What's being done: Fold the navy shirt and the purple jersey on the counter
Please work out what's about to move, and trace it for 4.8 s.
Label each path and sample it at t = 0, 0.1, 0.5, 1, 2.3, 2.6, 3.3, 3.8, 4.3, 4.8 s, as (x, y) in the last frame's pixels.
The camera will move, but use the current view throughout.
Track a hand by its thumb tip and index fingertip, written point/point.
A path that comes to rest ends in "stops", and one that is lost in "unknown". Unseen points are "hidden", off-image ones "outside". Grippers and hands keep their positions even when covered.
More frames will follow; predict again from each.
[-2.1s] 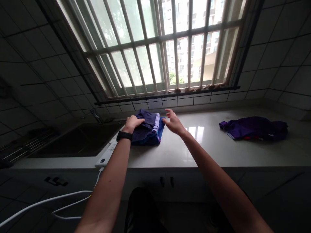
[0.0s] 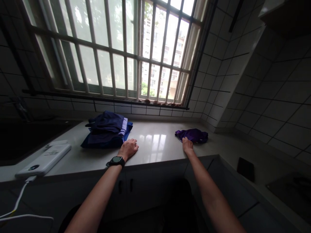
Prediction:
purple jersey with red striped sleeve: (193, 135) (190, 133) (180, 127) (158, 146) (158, 149) (158, 150) (148, 169) (150, 160) (147, 166) (147, 164)
left hand: (136, 145)/(137, 145) (136, 145)/(136, 145) (136, 145)/(137, 144) (136, 145)/(137, 145) (140, 145)/(142, 140) (137, 148)/(140, 148) (136, 161)/(135, 153) (133, 140)/(131, 142) (137, 140)/(139, 131) (134, 150)/(134, 150)

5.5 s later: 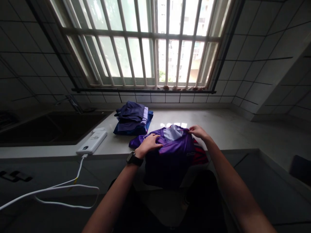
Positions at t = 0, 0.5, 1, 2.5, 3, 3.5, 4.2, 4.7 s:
purple jersey with red striped sleeve: (169, 151) (173, 150) (174, 146) stops
left hand: (162, 144)/(161, 137) (163, 136)/(159, 132) (163, 130)/(163, 128) (164, 130)/(164, 129) (164, 130)/(163, 128) (164, 130)/(164, 129) (164, 129)/(164, 128) (164, 128)/(162, 127)
right hand: (186, 134)/(186, 133) (188, 136)/(191, 129) (192, 130)/(192, 124) (210, 139)/(213, 140) (218, 128)/(217, 128) (216, 128)/(220, 124) (206, 129)/(205, 129) (180, 127)/(180, 123)

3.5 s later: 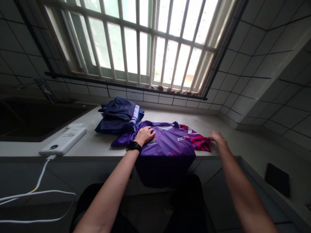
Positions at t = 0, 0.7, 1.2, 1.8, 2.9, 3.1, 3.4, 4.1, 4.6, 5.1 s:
right hand: (205, 134)/(209, 131) (196, 134)/(195, 134) (171, 130)/(172, 126) (173, 127)/(173, 125) (200, 136)/(204, 135) (200, 132)/(202, 134) (201, 132)/(202, 128) (185, 138)/(188, 136) (183, 133)/(180, 134) (188, 132)/(184, 134)

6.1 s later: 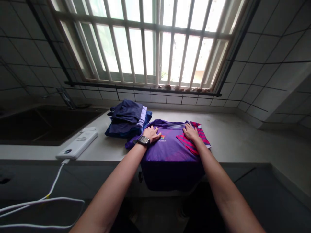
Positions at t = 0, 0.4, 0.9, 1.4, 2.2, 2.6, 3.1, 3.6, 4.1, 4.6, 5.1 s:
left hand: (161, 133)/(157, 130) (164, 126)/(164, 123) (166, 124)/(164, 120) (167, 124)/(166, 121) (170, 141)/(166, 134) (137, 141)/(134, 140) (137, 131)/(127, 133) (135, 133)/(137, 129) (150, 144)/(153, 136) (153, 147)/(157, 141) (166, 154)/(168, 146)
right hand: (184, 127)/(184, 124) (188, 126)/(188, 123) (188, 124)/(189, 122) (179, 126)/(179, 123) (180, 135)/(178, 131) (179, 135)/(177, 131) (179, 136)/(176, 132) (179, 134)/(176, 132) (164, 129)/(163, 125) (166, 128)/(162, 127) (165, 126)/(163, 125)

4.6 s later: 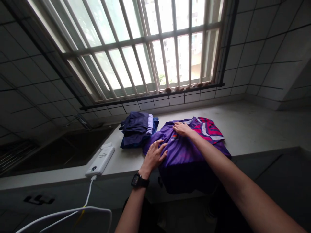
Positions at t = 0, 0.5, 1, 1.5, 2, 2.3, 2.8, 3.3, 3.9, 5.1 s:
purple jersey with red striped sleeve: (187, 152) (189, 151) (191, 151) (191, 152) (192, 155) (194, 158) (194, 153) (193, 153) stops
left hand: (166, 151)/(168, 145) (180, 156)/(180, 148) (182, 157)/(182, 148) (164, 167)/(163, 176) (182, 196)/(180, 196) (162, 167)/(160, 177) (148, 149)/(141, 151) (144, 149)/(137, 145) (140, 144)/(130, 144) (142, 153)/(138, 153)
right hand: (174, 131)/(170, 130) (173, 128)/(171, 127) (172, 136)/(171, 133) (177, 140)/(176, 138) (176, 136)/(174, 131) stops

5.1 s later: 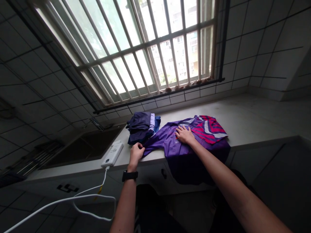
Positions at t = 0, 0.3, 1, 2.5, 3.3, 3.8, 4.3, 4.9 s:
purple jersey with red striped sleeve: (192, 146) (192, 146) (191, 146) (191, 146) (188, 147) (185, 141) (187, 152) (188, 147)
left hand: (146, 148)/(142, 147) (151, 148)/(145, 145) (167, 124)/(165, 125) (168, 130)/(165, 130) (169, 129)/(168, 127) (162, 118)/(166, 115) (167, 147)/(169, 141) (166, 135)/(173, 131)
right hand: (176, 133)/(175, 129) (176, 133)/(175, 129) (176, 133)/(175, 129) (193, 126)/(196, 123) (201, 122)/(199, 120) (198, 110)/(194, 107) (201, 131)/(206, 133) (197, 127)/(195, 128)

